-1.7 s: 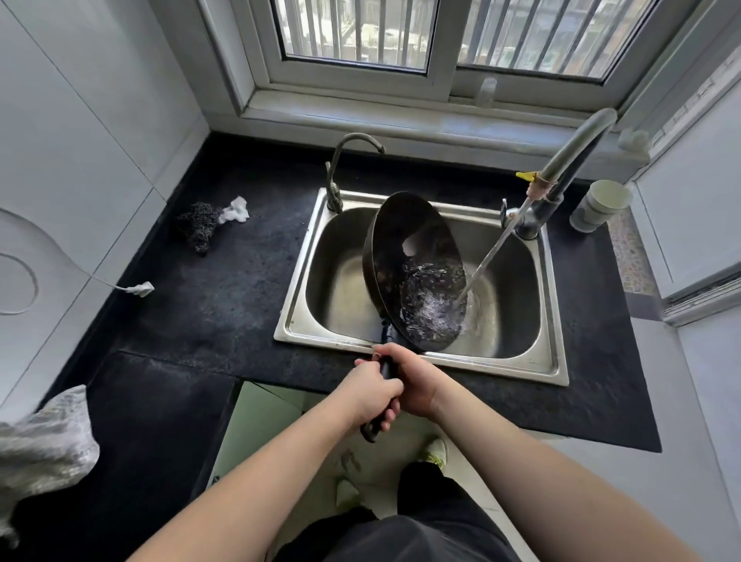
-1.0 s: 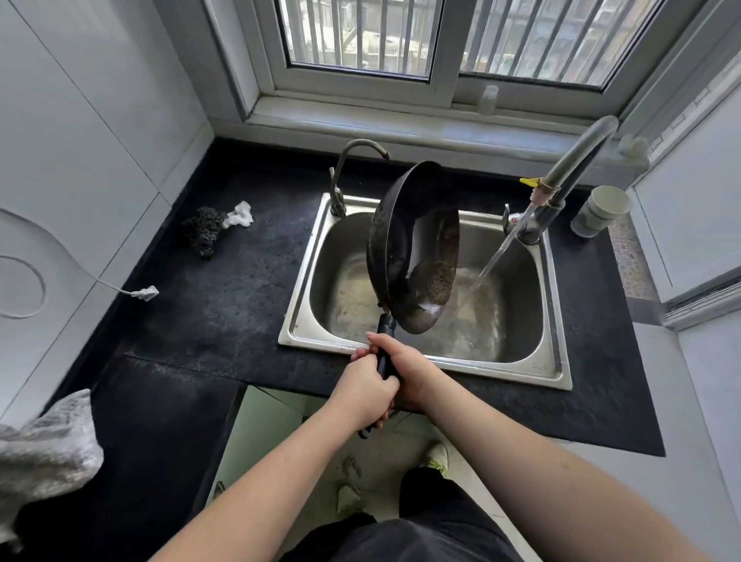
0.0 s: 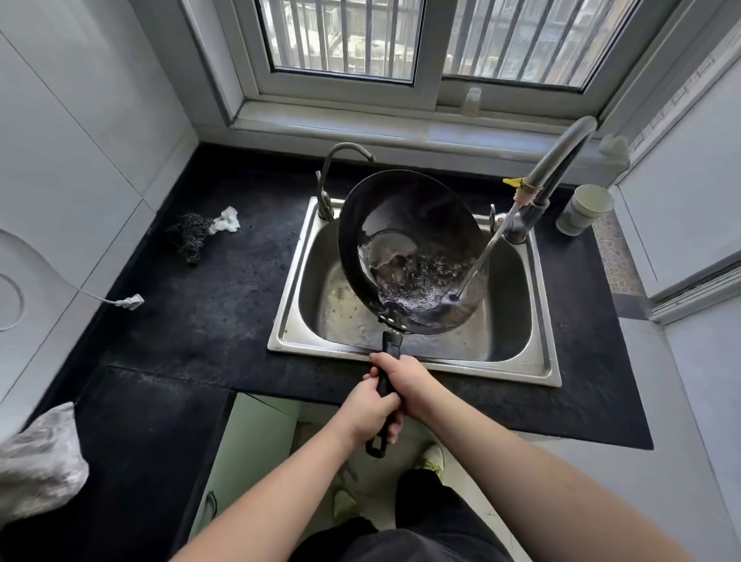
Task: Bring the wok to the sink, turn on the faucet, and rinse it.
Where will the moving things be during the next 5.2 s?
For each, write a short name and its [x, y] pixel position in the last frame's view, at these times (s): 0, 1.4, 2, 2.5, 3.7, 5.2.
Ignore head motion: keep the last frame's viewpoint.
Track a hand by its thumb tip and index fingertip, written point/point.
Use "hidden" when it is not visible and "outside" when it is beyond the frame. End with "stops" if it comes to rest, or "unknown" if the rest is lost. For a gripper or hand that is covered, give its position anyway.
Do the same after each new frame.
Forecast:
black wok with long handle: [412, 254] [439, 214] [439, 211] [429, 238] [418, 313] [429, 258]
left hand: [394, 400]/[395, 398] [434, 382]/[433, 372] [445, 376]/[441, 369] [440, 388]/[440, 387] [418, 365]/[417, 367] [424, 393]/[423, 398]
right hand: [371, 358]/[373, 374] [409, 341]/[418, 355] [411, 336]/[415, 355] [408, 348]/[417, 368] [390, 337]/[397, 364] [390, 361]/[388, 379]

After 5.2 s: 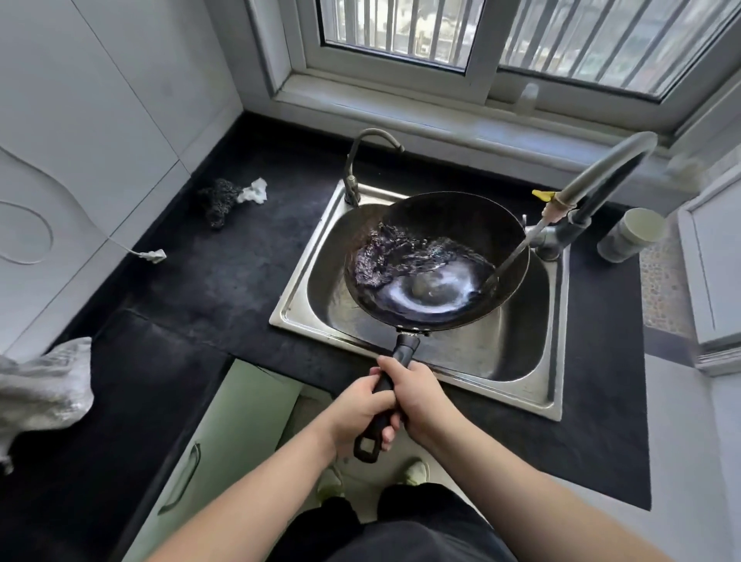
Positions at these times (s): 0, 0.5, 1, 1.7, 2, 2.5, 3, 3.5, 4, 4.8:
black wok with long handle: [438, 262] [443, 271] [449, 286] [413, 306] [418, 287] [426, 254] [430, 225] [450, 206] [461, 216] [423, 292]
left hand: [404, 399]/[401, 404] [405, 396]/[401, 406] [412, 388]/[391, 396] [401, 365]/[403, 366] [391, 394]/[396, 393] [386, 408]/[390, 404] [402, 391]/[401, 389] [421, 380]/[419, 370] [442, 383]/[443, 376] [409, 391]/[411, 399]
right hand: [379, 359]/[374, 377] [385, 357]/[381, 376] [386, 351]/[389, 372] [380, 342]/[385, 363] [374, 340]/[370, 365] [369, 369]/[364, 378] [384, 354]/[378, 364] [404, 340]/[399, 348] [421, 335]/[421, 350] [388, 371]/[385, 382]

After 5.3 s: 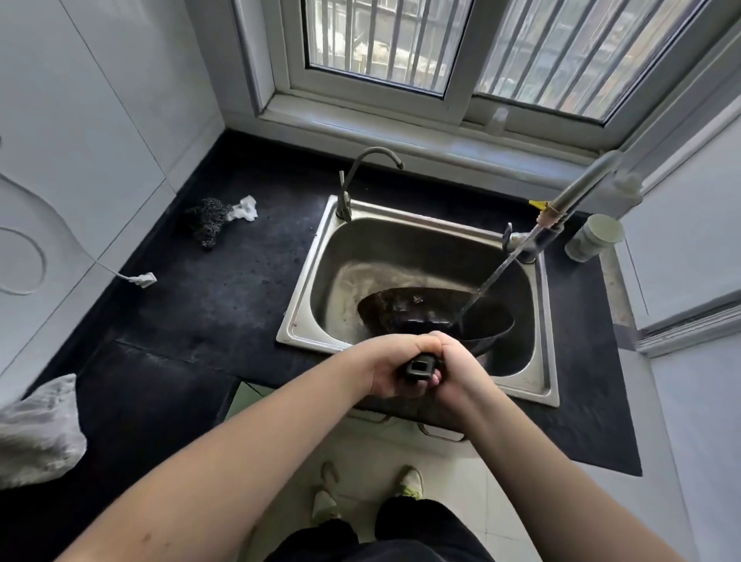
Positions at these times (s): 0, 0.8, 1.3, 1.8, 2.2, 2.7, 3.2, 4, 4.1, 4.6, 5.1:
black wok with long handle: [435, 317] [396, 292] [421, 265] [433, 301] [463, 314] [484, 306] [485, 308] [539, 283] [539, 286] [532, 286] [521, 275]
left hand: [443, 351]/[440, 362] [372, 346]/[365, 366] [364, 328]/[363, 310] [367, 325]/[366, 314] [424, 301]/[420, 292] [466, 292]/[463, 282] [506, 290]/[499, 272] [581, 324]/[579, 308] [584, 328]/[578, 314] [554, 278]/[535, 292] [563, 296]/[549, 303]
right hand: [423, 340]/[431, 355] [345, 321]/[332, 326] [354, 291]/[337, 312] [358, 308]/[342, 307] [398, 285]/[384, 288] [437, 269]/[412, 285] [510, 304]/[508, 316] [543, 321]/[519, 328] [544, 319]/[521, 329] [535, 328]/[515, 330] [561, 274]/[553, 276]

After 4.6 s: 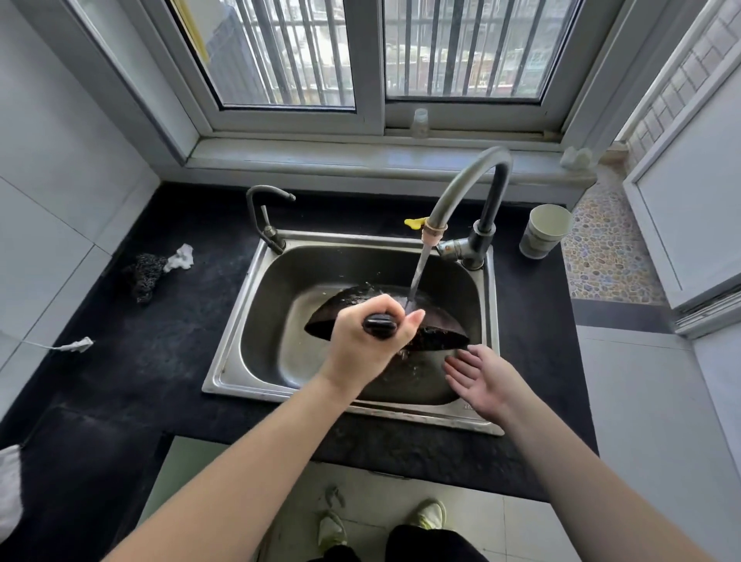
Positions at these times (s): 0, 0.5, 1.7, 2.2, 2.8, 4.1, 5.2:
black wok with long handle: [396, 322] [389, 309] [410, 329] [390, 321] [391, 322] [356, 296] [345, 335]
left hand: [418, 311]/[401, 328] [439, 328]/[423, 337] [429, 373]/[416, 379] [404, 328]/[393, 345] [361, 313]/[352, 318] [365, 184]/[350, 201] [367, 203]/[354, 217]
right hand: [464, 350]/[450, 351] [487, 285]/[477, 289] [437, 242]/[425, 238] [441, 243]/[429, 237] [444, 245]/[429, 233] [440, 252]/[432, 230] [449, 252]/[437, 235]

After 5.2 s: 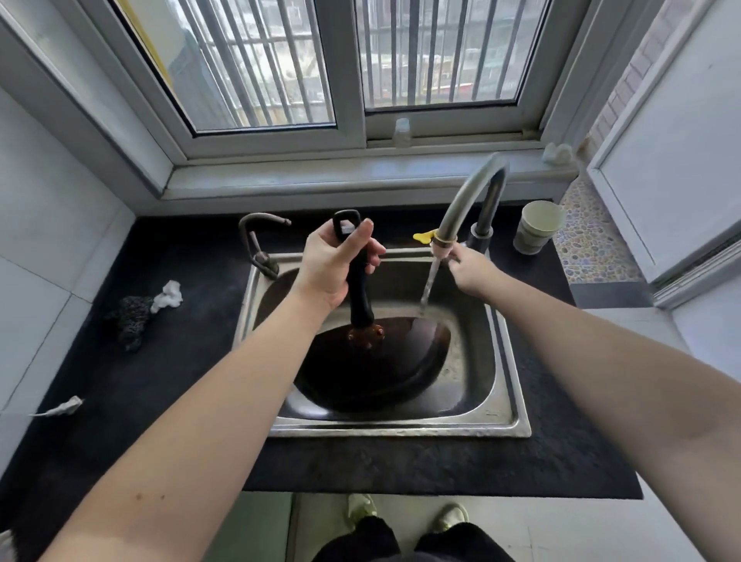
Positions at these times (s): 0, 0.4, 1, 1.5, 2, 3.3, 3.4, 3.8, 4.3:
black wok with long handle: [370, 362] [352, 346] [386, 343] [391, 344] [396, 344] [372, 336] [369, 337] [349, 342] [353, 344]
left hand: [378, 224]/[363, 238] [376, 214]/[367, 224] [364, 203]/[356, 221] [357, 204]/[368, 238] [383, 210]/[380, 246] [330, 197]/[326, 239] [317, 200]/[316, 241] [249, 216]/[260, 255] [271, 214]/[278, 256]

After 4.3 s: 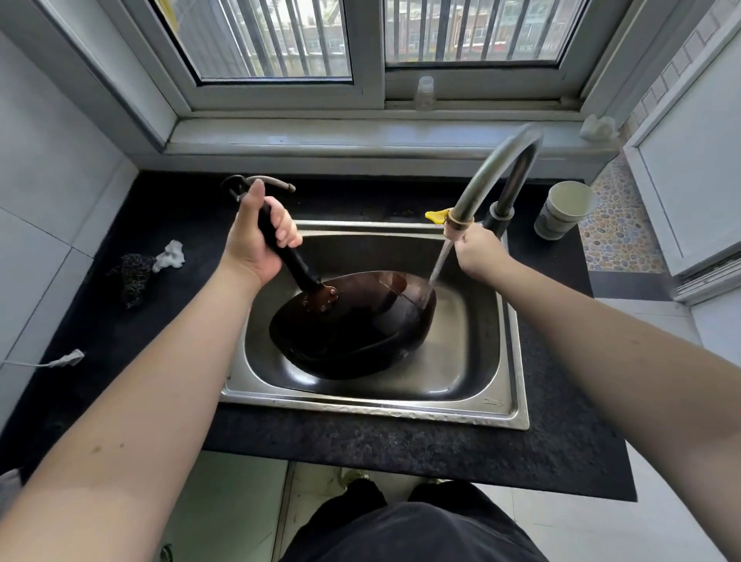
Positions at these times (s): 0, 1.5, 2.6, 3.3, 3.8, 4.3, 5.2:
black wok with long handle: [352, 324] [366, 321] [384, 327] [390, 337] [373, 374] [361, 350] [375, 360]
left hand: [271, 179]/[278, 226] [319, 169]/[317, 209] [394, 177]/[379, 212] [437, 231]/[421, 248] [437, 362]/[413, 367] [421, 444]/[424, 436] [420, 405]/[427, 420]
right hand: [460, 232]/[450, 230] [461, 236]/[447, 223] [461, 241]/[440, 218] [462, 238]/[440, 227] [462, 243]/[437, 223] stops

